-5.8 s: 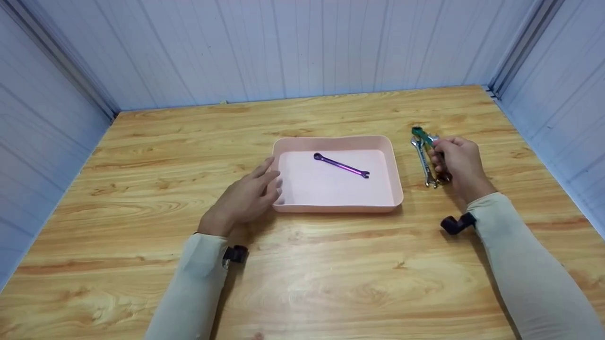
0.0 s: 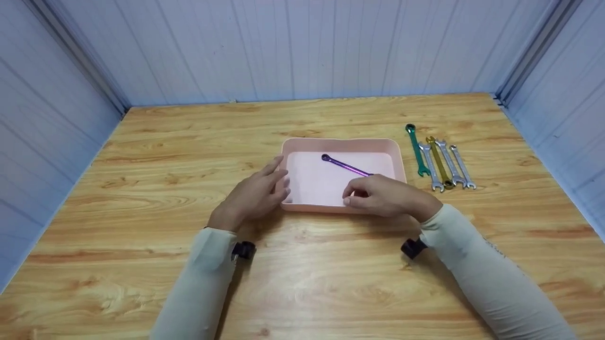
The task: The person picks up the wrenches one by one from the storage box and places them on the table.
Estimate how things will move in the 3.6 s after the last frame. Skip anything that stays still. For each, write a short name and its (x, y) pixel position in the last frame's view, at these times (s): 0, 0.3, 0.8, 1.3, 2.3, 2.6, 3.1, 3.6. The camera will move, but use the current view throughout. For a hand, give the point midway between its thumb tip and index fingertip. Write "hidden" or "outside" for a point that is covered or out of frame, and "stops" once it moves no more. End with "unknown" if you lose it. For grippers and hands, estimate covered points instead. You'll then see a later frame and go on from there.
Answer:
purple wrench: (350, 167) (350, 167) (348, 167) (349, 177) (355, 176) (354, 173) (353, 165) (358, 158)
right hand: (341, 200) (339, 191) (351, 174) (357, 180) (362, 184) (360, 182) (359, 176) (363, 171)

